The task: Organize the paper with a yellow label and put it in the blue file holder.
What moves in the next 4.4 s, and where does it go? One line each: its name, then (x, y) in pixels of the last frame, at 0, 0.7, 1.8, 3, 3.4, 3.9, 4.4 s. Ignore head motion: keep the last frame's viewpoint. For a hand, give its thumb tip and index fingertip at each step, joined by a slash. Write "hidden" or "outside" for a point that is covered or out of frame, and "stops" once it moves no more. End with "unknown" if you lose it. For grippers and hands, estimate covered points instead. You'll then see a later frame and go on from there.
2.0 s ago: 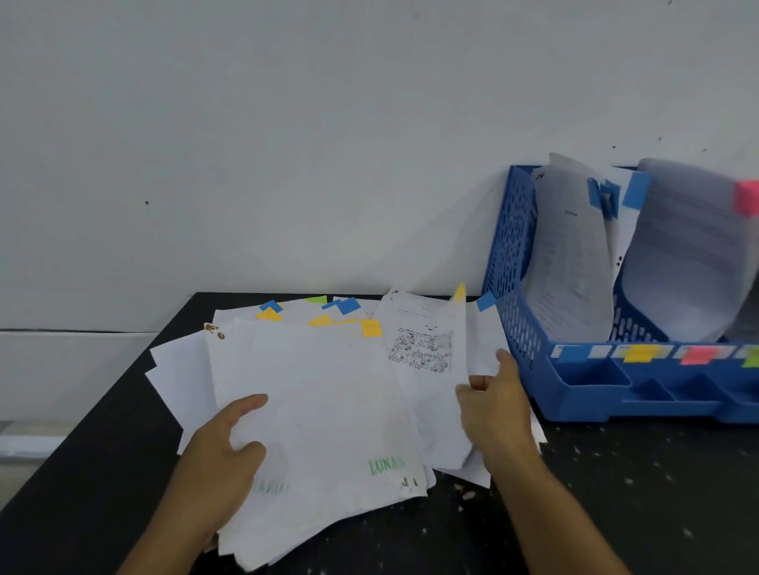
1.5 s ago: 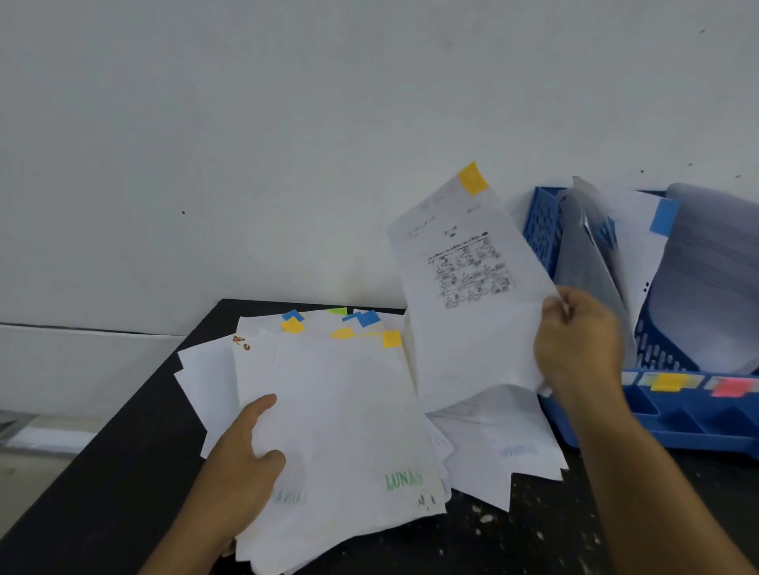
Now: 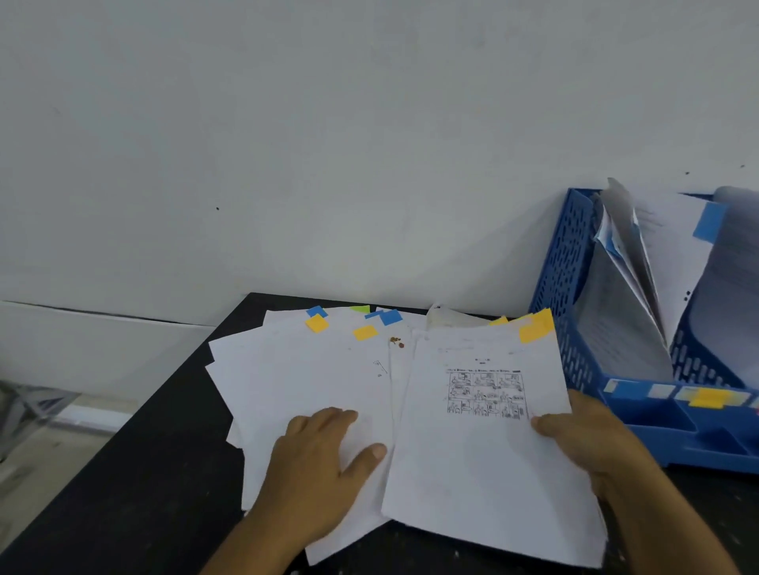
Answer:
stack of yellow-labeled worksheets: (486, 439) (450, 443) (480, 432) (485, 435) (478, 435) (445, 448) (439, 443)
left hand: (385, 443)/(360, 398) (343, 408)/(307, 375) (390, 419)/(357, 376) (329, 417)/(322, 391) (318, 383)/(316, 370) (440, 432)/(435, 410) (408, 420)/(390, 378)
right hand: (534, 423)/(529, 405) (500, 431)/(499, 401) (540, 432)/(536, 404) (546, 436)/(546, 409) (530, 434)/(530, 403) (509, 400)/(495, 422) (486, 420)/(479, 409)

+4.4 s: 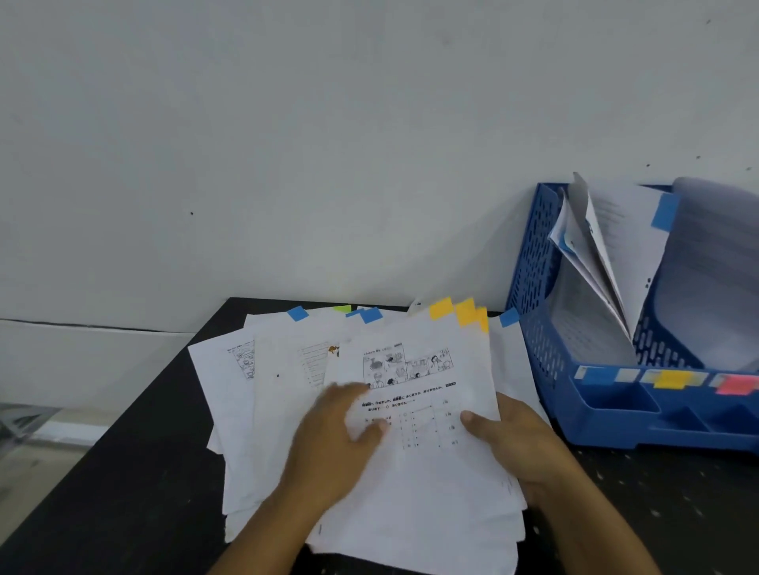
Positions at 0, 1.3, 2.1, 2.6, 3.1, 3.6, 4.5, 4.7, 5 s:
stack of yellow-labeled worksheets: (417, 436) (399, 356) (399, 366) (403, 366) (402, 348) (390, 343) (429, 334) (513, 339) outside
left hand: (387, 416)/(368, 376) (314, 319)/(322, 291) (301, 359)/(326, 316) (332, 315)/(319, 271) (344, 292)/(317, 251) (337, 300)/(325, 272) (372, 294)/(358, 252) (455, 264)/(435, 207) (531, 247)/(520, 222)
right hand: (462, 411)/(457, 401) (534, 257)/(498, 286) (550, 261)/(519, 292) (478, 297)/(482, 280) (485, 292)/(488, 263) (460, 320)/(458, 296) (498, 344)/(486, 327) (616, 342)/(586, 338) outside

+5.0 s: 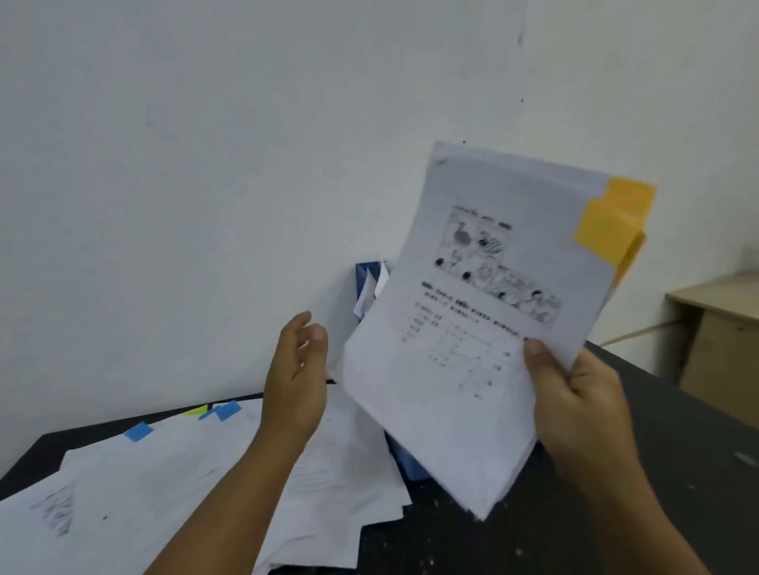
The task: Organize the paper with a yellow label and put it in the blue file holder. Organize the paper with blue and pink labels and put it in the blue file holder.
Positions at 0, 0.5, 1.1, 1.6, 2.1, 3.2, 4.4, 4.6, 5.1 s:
stack of yellow-labeled worksheets: (486, 320) (546, 283) (446, 313) (452, 321) (448, 323) (437, 328) stops
stack of blue-labeled papers: (350, 456) (350, 456) (350, 456) (350, 456) (350, 456) (350, 456) (170, 532) (186, 529) (220, 523)
left hand: (318, 328)/(313, 308) (423, 363)/(408, 336) (443, 353)/(409, 306) (447, 366)/(419, 313) (439, 367)/(419, 331) (205, 565)/(193, 516) (135, 564)/(56, 522) (134, 560)/(69, 527) (136, 559)/(84, 532)
right hand: (535, 339)/(518, 346) (594, 298)/(581, 296) (467, 324)/(460, 338) (476, 330)/(473, 351) (463, 332)/(481, 328) (255, 536)/(297, 473) (175, 520)/(214, 485) (228, 491)/(271, 448) (265, 479)/(282, 458)

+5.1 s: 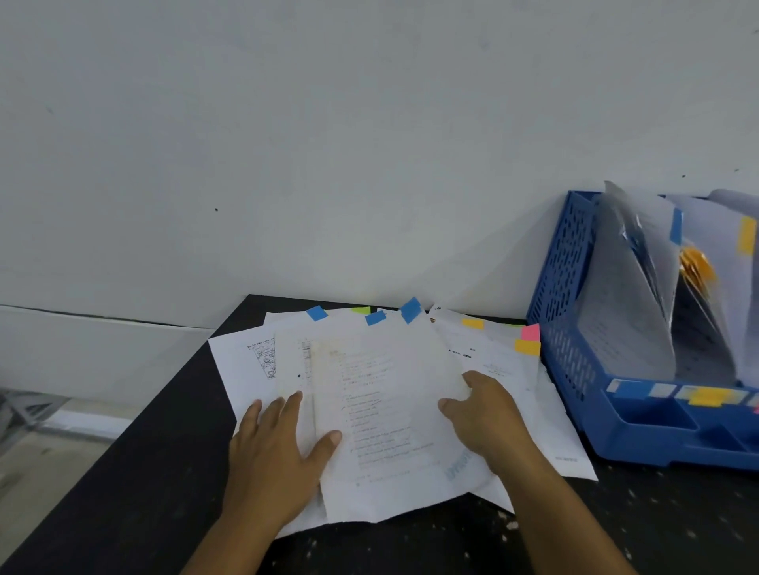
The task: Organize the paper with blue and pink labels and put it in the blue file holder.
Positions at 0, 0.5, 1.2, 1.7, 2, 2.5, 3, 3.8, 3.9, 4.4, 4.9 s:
stack of blue-labeled papers: (391, 417) (475, 415) (491, 415) (479, 421) (473, 424) (461, 421) (478, 415) (445, 418) (447, 418) (456, 421) (455, 421)
left hand: (337, 424)/(294, 384) (368, 429)/(333, 379) (351, 401)/(355, 388) (326, 383)/(339, 383) (421, 394)/(427, 379) (468, 439)/(439, 397) (390, 437)/(342, 385) (458, 460)/(437, 414) (467, 476)/(438, 419) (346, 405)/(299, 379) (315, 382)/(307, 379)
right hand: (443, 397)/(456, 381) (537, 416)/(547, 395) (555, 418)/(554, 406) (538, 416)/(538, 399) (522, 419)/(514, 406) (506, 432)/(508, 415) (541, 433)/(548, 406) (526, 397)/(521, 415) (507, 406)/(512, 425) (528, 433)/(537, 411) (526, 436)/(531, 412)

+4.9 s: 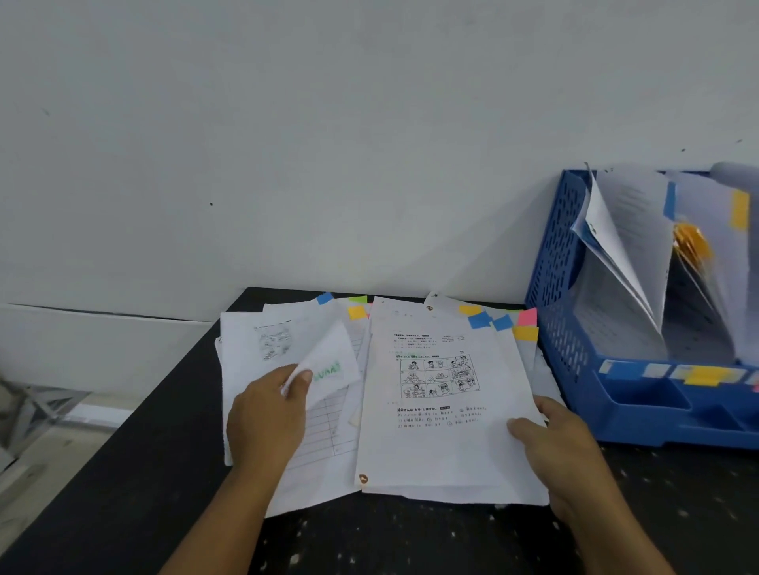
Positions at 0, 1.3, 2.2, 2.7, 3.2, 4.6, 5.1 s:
stack of blue-labeled papers: (448, 405) (430, 427) (406, 340) (408, 332) (442, 332) (635, 243) (611, 253)
left hand: (305, 370)/(299, 367) (367, 382)/(318, 371) (343, 303)/(326, 269) (346, 302)/(344, 279) (376, 292)/(383, 276) (602, 336)/(595, 297) (605, 371)/(598, 319)
right hand: (514, 418)/(522, 395) (490, 422)/(484, 388) (473, 329)/(493, 298) (466, 333)/(477, 297) (492, 330)/(496, 317) (708, 234)/(713, 225) (665, 254)/(656, 264)

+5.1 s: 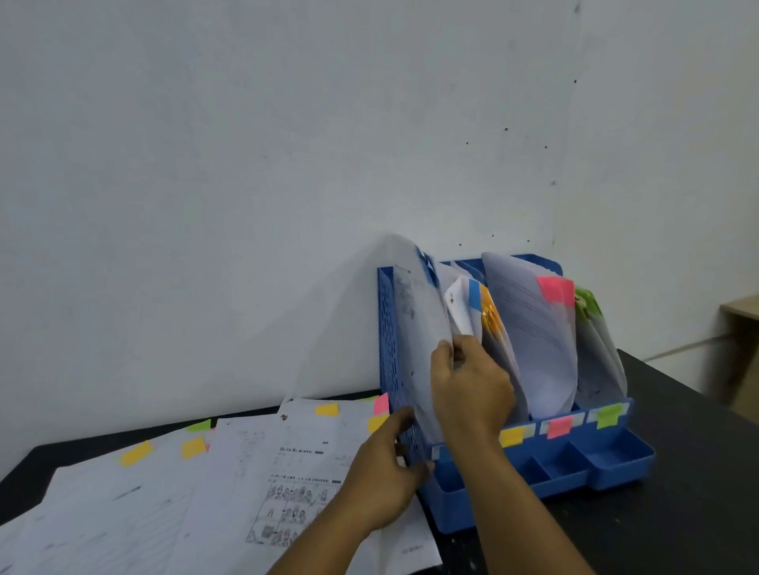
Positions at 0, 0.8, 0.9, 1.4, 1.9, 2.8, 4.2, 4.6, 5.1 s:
stack of blue-labeled papers: (423, 338) (443, 347) (434, 344) stops
thin bunch of yellow-labeled papers: (308, 492) (308, 492) (308, 492) (308, 492) outside outside outside (291, 552) (302, 544)
pink-labeled sheet with printed table: (119, 528) (119, 528) (119, 528) (119, 528) (119, 528) (119, 528) (119, 528) (119, 528) outside
left hand: (433, 460)/(420, 406) (375, 492)/(370, 453) (331, 514)/(327, 475) outside/(182, 555) (108, 564)/(97, 519) outside outside outside/(149, 549) outside/(131, 568)
right hand: (449, 341)/(448, 349) (462, 371)/(508, 350) (441, 395)/(479, 373) outside/(296, 535) outside outside/(259, 521) (228, 559)/(270, 513) (360, 518)/(368, 487) (372, 516)/(382, 480)

